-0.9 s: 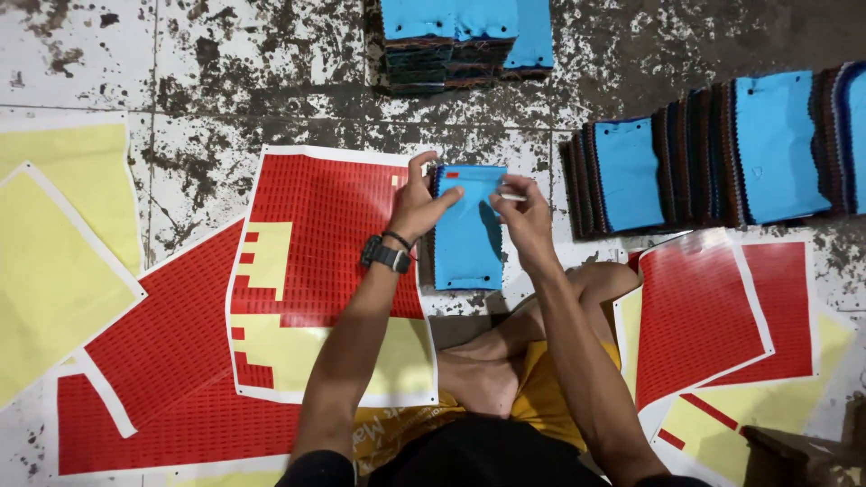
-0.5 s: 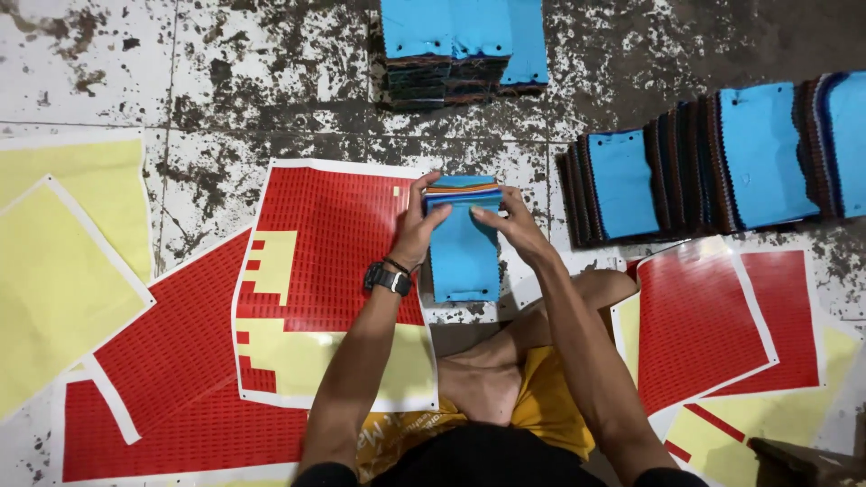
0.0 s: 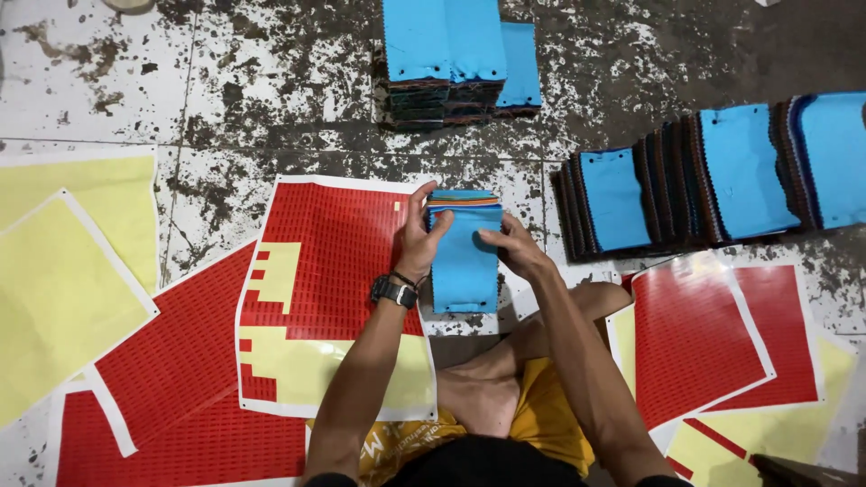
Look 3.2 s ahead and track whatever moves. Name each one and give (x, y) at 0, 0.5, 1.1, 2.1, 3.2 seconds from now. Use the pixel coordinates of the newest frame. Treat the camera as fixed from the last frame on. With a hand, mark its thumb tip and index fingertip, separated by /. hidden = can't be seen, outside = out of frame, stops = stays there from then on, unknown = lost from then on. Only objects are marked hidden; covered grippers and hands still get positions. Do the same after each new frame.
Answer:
blue fabric swatch bundle: (465, 254) (464, 258) (505, 186) outside outside
left hand: (451, 215)/(432, 184) (456, 217)/(429, 182) (489, 239)/(475, 205) (475, 25)/(460, 56) (454, 115)/(448, 109)
right hand: (482, 231)/(476, 219) (467, 232)/(472, 215) (526, 157)/(525, 136) outside (566, 45)/(580, 35)

